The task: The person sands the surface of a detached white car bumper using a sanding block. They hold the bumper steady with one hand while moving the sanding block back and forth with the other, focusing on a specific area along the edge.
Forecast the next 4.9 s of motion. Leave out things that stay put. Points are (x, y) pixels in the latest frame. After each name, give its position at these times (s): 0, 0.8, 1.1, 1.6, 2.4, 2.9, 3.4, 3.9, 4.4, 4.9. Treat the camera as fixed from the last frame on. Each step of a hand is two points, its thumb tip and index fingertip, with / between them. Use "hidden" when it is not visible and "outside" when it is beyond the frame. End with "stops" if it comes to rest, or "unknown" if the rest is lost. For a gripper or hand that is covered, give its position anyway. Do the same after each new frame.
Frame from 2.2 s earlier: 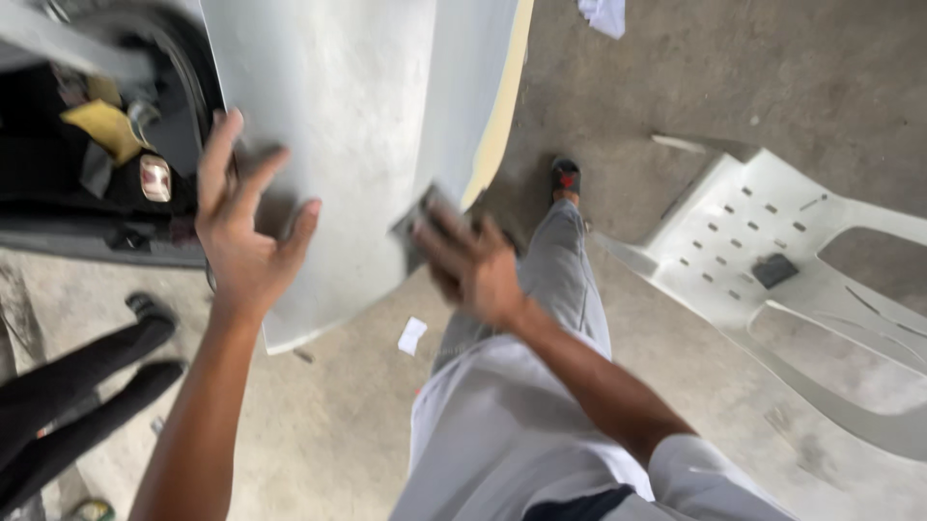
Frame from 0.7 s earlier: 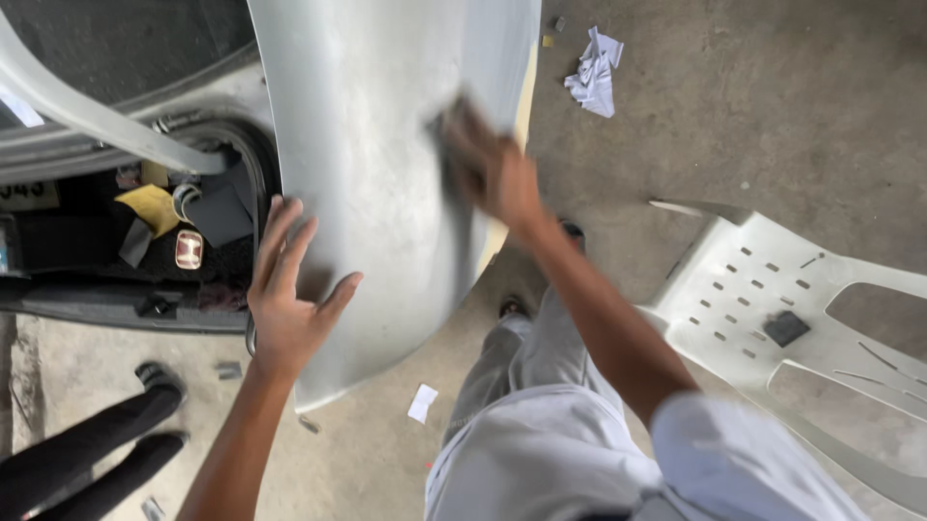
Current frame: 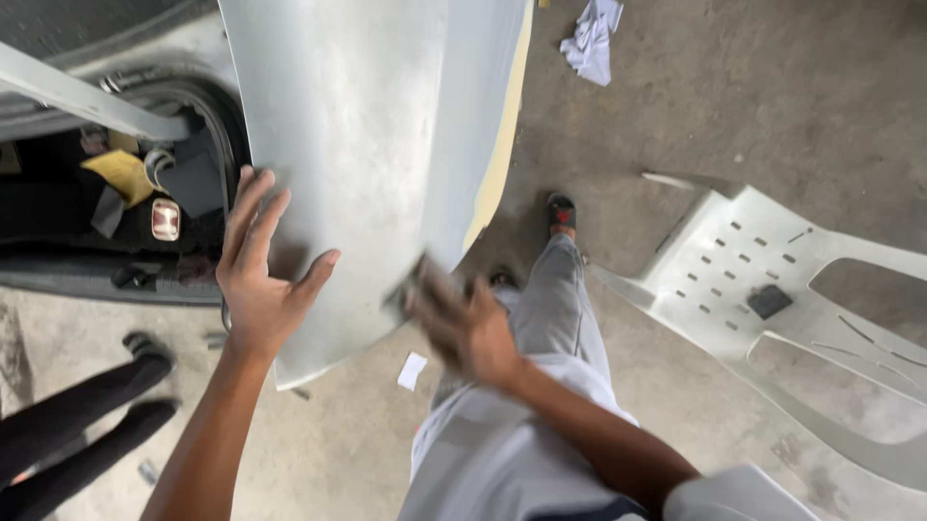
dark gray sanding block wrapped in sandpaper: (422, 294) (455, 154) (444, 152) (460, 98) (435, 293) (430, 269) (409, 287) (458, 265) (447, 238) (518, 274)
left hand: (337, 249)/(287, 195) (339, 249)/(290, 194) (345, 251)/(292, 196) (348, 248)/(292, 191) (354, 250)/(293, 188) (350, 248)/(290, 185) (346, 232)/(293, 177) (342, 232)/(289, 171) (318, 200)/(250, 137) (454, 306)/(459, 245)
right hand: (446, 300)/(419, 266) (464, 206)/(446, 152) (455, 192)/(427, 150) (469, 148)/(442, 106) (462, 287)/(423, 264) (446, 282)/(422, 250) (441, 227)/(438, 194) (440, 293)/(442, 257) (439, 257)/(455, 217) (552, 279)/(519, 253)

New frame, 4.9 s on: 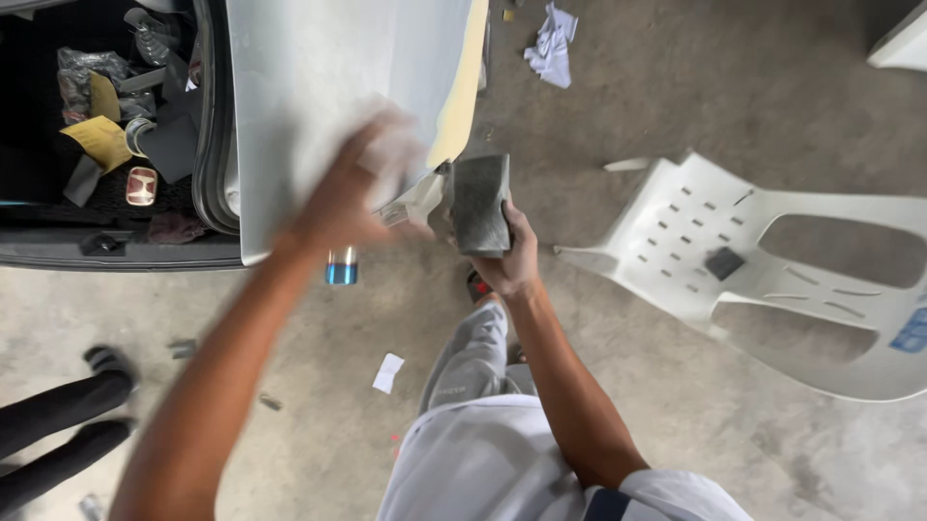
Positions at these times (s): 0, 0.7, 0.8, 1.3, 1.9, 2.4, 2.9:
dark gray sanding block wrapped in sandpaper: (479, 204) (587, 236) (579, 234) (614, 223) (678, 226) (622, 264) (439, 146)
left hand: (418, 214)/(419, 141) (579, 296)/(573, 226) (575, 290)/(564, 234) (588, 274)/(592, 230) (656, 252)/(635, 220) (573, 260)/(586, 251) (334, 141)/(326, 115)
right hand: (510, 205)/(480, 186) (611, 244)/(569, 225) (615, 247)/(576, 223) (652, 235)/(608, 207) (691, 242)/(666, 217) (662, 280)/(598, 225) (430, 151)/(450, 118)

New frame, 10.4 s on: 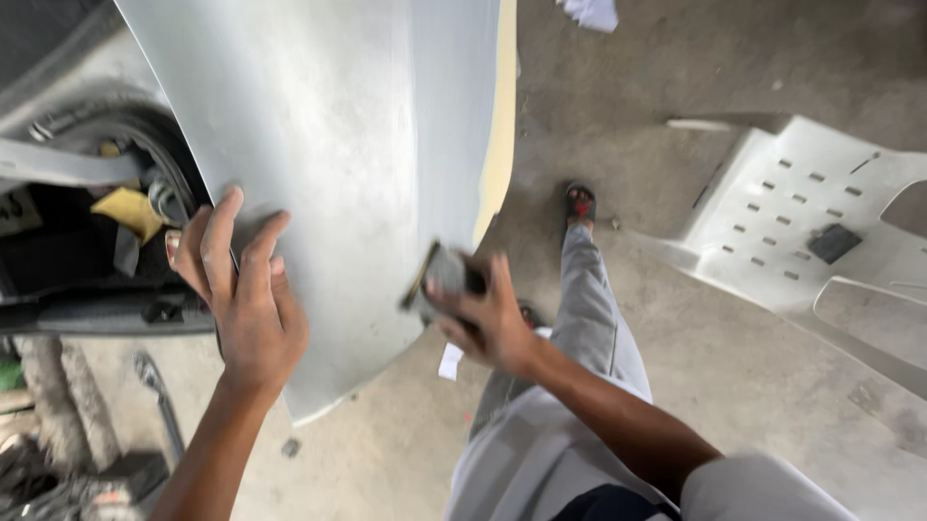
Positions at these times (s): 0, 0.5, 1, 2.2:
dark gray sanding block wrapped in sandpaper: (442, 281) (440, 242) (443, 160) outside
left hand: (273, 254)/(287, 222) (269, 260)/(281, 227) (266, 288)/(283, 256) (283, 309)/(307, 285)
right hand: (446, 264)/(442, 244) (440, 231)/(441, 211) (434, 171)/(438, 143) outside

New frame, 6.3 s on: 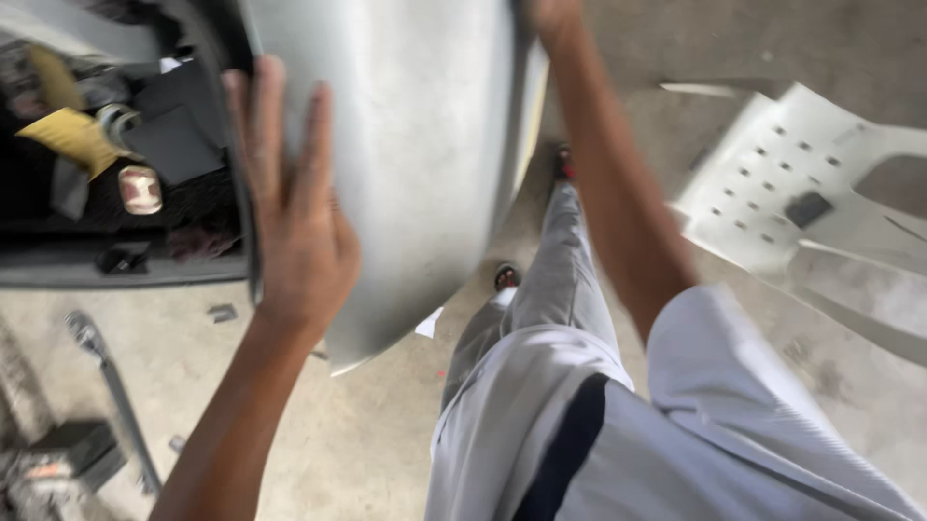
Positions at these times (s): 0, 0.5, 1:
left hand: (311, 171)/(325, 102) (311, 181)/(317, 105) (302, 191)/(315, 116)

